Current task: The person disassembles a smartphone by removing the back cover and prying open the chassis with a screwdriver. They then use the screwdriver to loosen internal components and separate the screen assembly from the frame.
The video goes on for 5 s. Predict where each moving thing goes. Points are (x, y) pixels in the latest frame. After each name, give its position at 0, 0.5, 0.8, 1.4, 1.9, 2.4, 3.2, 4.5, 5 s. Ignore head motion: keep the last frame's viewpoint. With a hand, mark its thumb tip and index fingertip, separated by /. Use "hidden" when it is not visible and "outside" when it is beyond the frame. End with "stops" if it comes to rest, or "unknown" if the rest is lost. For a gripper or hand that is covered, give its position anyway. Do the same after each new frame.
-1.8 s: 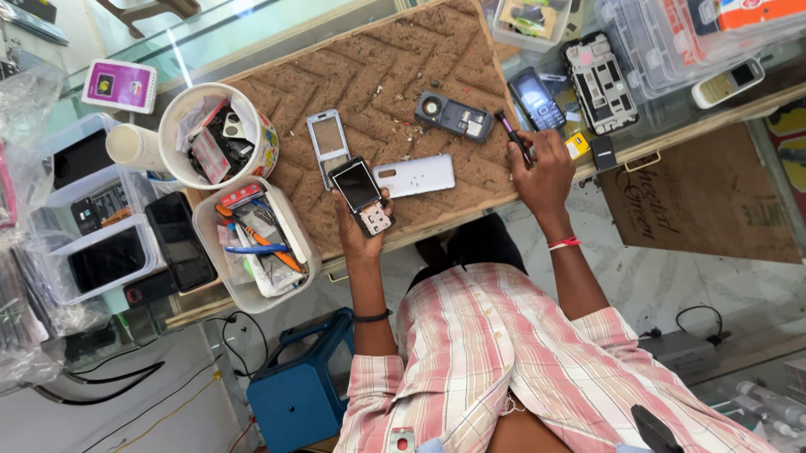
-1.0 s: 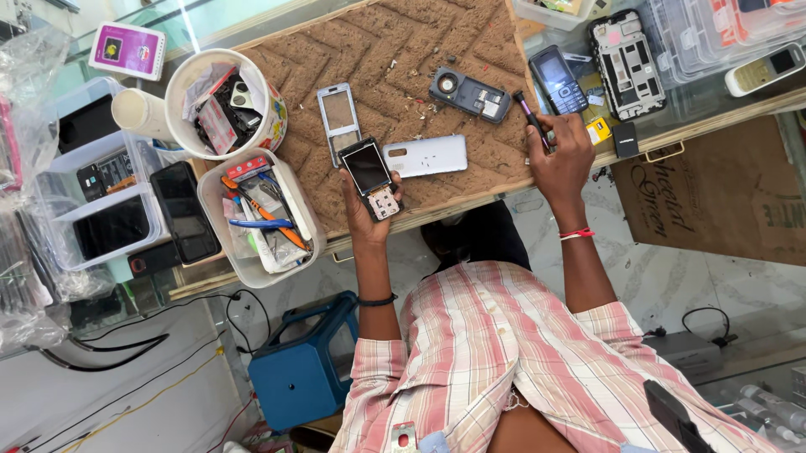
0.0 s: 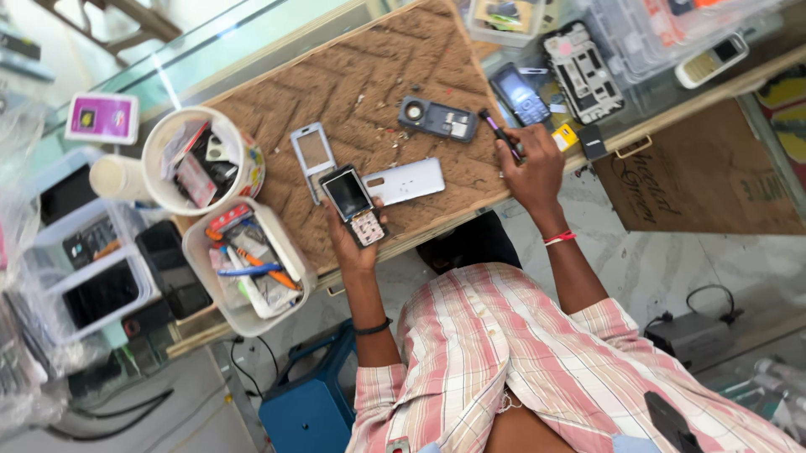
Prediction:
left hand: (322, 202)/(352, 179) (323, 204)/(352, 182) (324, 203)/(347, 182) (325, 204)/(345, 181) (322, 204)/(344, 183) (321, 203)/(343, 181) (322, 202)/(342, 179) (351, 210)/(337, 183) (350, 209)/(334, 178)

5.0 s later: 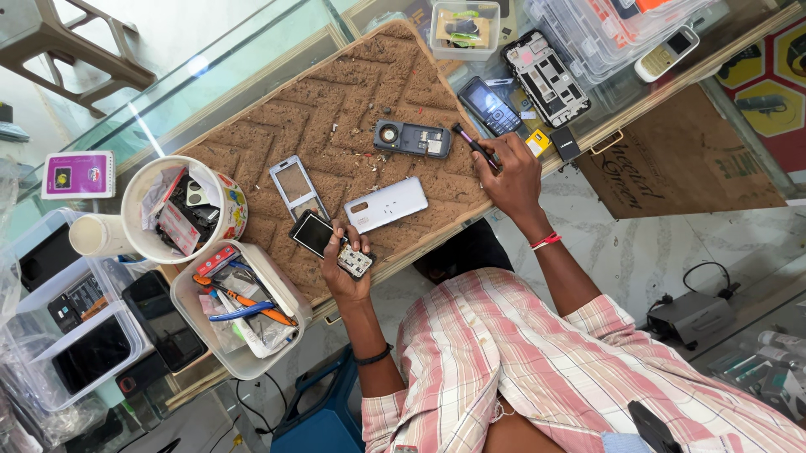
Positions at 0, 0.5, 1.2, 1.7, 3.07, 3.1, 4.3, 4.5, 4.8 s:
left hand: (336, 240)/(316, 211) (342, 247)/(324, 210) (337, 243)/(320, 211) (336, 240)/(322, 208) (335, 239)/(327, 207) (335, 239)/(327, 207) (336, 236)/(330, 203) (338, 236)/(332, 206) (319, 246)/(331, 228)
right hand: (476, 153)/(483, 145) (478, 154)/(484, 146) (494, 155)/(493, 149) (499, 158)/(494, 158) (505, 168)/(509, 172) (505, 167)/(509, 172) (501, 164)/(505, 167) (502, 168)/(508, 170) (482, 182)/(482, 189)

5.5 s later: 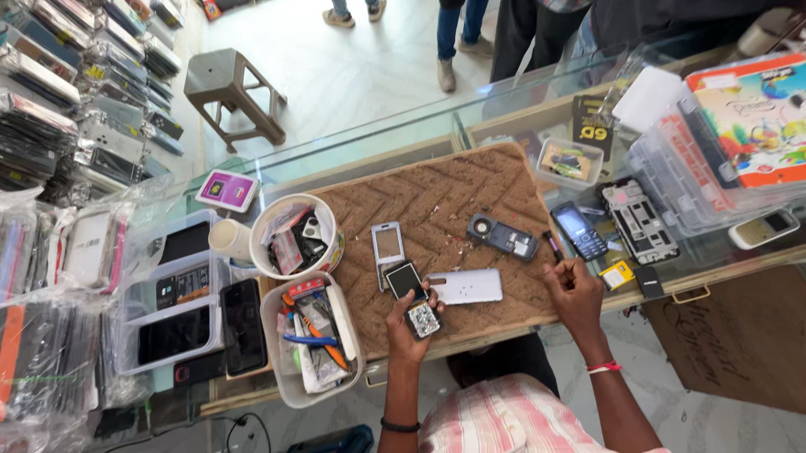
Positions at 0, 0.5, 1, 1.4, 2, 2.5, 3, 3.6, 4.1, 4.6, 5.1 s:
opened keypad phone chassis with screen: (412, 299) (410, 299) (407, 296) (407, 298) (409, 299) (407, 300) (405, 299) (407, 288) (447, 280) (450, 254) (452, 239)
purple and black screwdriver: (557, 253) (557, 253) (557, 253) (557, 253) (557, 253) (557, 253) (557, 253) (527, 227) (489, 232) (454, 186) (439, 145)
left hand: (409, 294)/(417, 283) (409, 295)/(415, 270) (402, 292)/(410, 269) (401, 294)/(409, 267) (414, 294)/(411, 269) (413, 295)/(409, 266) (410, 296)/(405, 266) (412, 285)/(411, 262) (420, 266)/(457, 258) (419, 238)/(465, 237) (421, 219)/(467, 216)
right hand: (546, 269)/(558, 276) (555, 257)/(564, 262) (561, 266)/(557, 267) (564, 264)/(559, 263) (558, 262)/(552, 261) (551, 263)/(550, 258) (548, 262)/(548, 258) (541, 241)/(547, 230) (538, 250)/(543, 255) (490, 241)/(495, 238) (487, 222)/(500, 215)

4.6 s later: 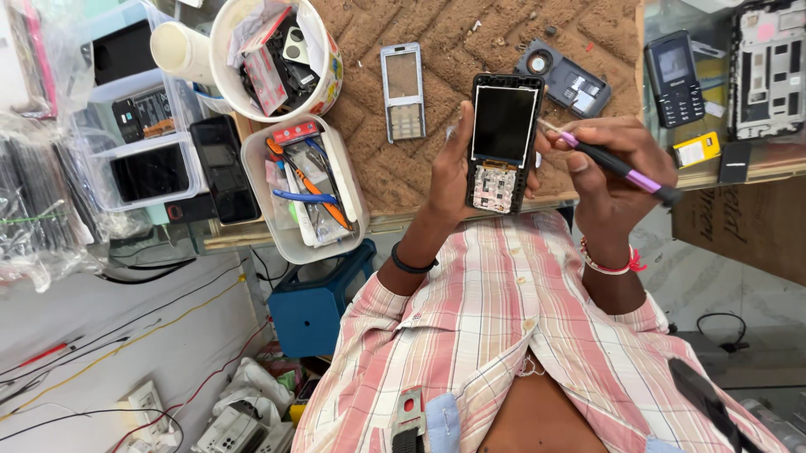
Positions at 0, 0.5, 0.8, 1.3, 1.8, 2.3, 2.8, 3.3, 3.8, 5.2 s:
opened keypad phone chassis with screen: (502, 143) (513, 128) (523, 134) (522, 137) (521, 144) (527, 101) (530, 108) (521, 107) (501, 57) (453, 65)
purple and black screwdriver: (608, 161) (634, 160) (654, 162) (605, 190) (655, 122) (699, 51) (638, 45) outside (530, 55) (618, 105)
left hand: (457, 109)/(531, 118) (468, 81)/(549, 88) (482, 84)/(568, 95) (476, 131)/(538, 92) (493, 149)/(480, 121) (494, 102)/(542, 74) (505, 94)/(555, 70) (491, 80)/(544, 95) (486, 75)/(505, 33) (400, 57)/(489, 44)
right hand: (578, 146)/(585, 136) (598, 141)/(623, 121) (615, 142)/(647, 116) (569, 160)/(605, 133) (624, 112)/(632, 95) (676, 38)/(661, 35) (575, 45)/(584, 44) (590, 24)/(579, 32) (513, 85)/(542, 39) (623, 76)/(572, 106)

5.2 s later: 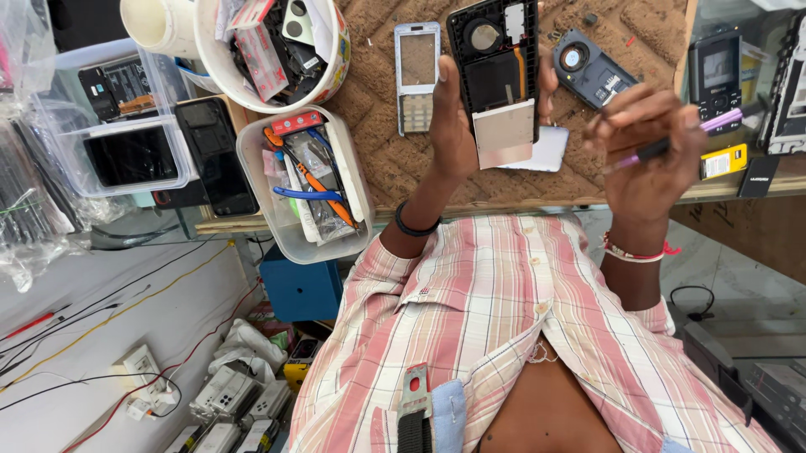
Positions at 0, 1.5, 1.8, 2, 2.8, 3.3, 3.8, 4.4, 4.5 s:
opened keypad phone chassis with screen: (496, 78) (522, 52) (543, 60) (546, 62) (497, 38) (500, 46) (480, 38) stops
purple and black screwdriver: (674, 141) (574, 171) (626, 71) (633, 63) (546, 121) (552, 119) (565, 131) (556, 150) (555, 152)
left hand: (437, 65)/(539, 56) (466, 42)/(532, 23) (500, 46)/(539, 7) (504, 44)/(562, 34) (457, 16)/(522, 10) (471, 62)/outside (429, 15)/(506, 0) (435, 6)/(495, 1) (433, 8)/(498, 4)
right hand: (687, 112)/(621, 134) (529, 150)/(539, 159) (587, 39)/(591, 53) (587, 25)/(596, 39) (498, 114)/(528, 102) (502, 118)/(540, 105) (534, 123)/(546, 93) (533, 133)/(547, 122) (531, 136)/(547, 130)

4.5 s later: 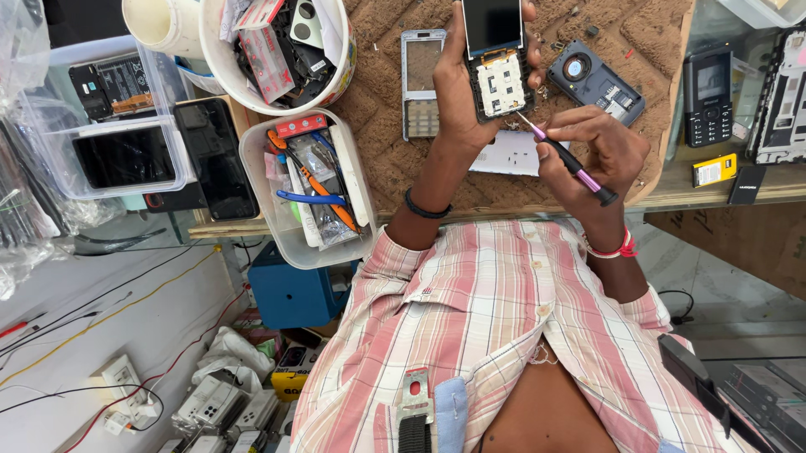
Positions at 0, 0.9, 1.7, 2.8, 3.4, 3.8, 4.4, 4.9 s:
opened keypad phone chassis with screen: (496, 50) (472, 48) (472, 47) (484, 49) (483, 46) (480, 45) (502, 51) (483, 44)
purple and black screwdriver: (567, 159) (525, 158) (522, 147) (557, 144) (544, 143) (534, 147) (597, 134) (551, 141)
left hand: (450, 14)/(516, 13) (423, 26)/(473, 15) (422, 23)/(479, 17) (444, 17)/(498, 23) (438, 16)/(500, 28) (440, 14)/(493, 20) (462, 17)/(523, 21) (437, 24)/(471, 15)
right hand: (544, 142)/(560, 137) (508, 147)/(524, 141) (499, 134)/(518, 126) (538, 127)/(553, 127) (519, 127)/(542, 127) (512, 136)/(528, 131) (573, 118)/(593, 110) (528, 130)/(542, 119)

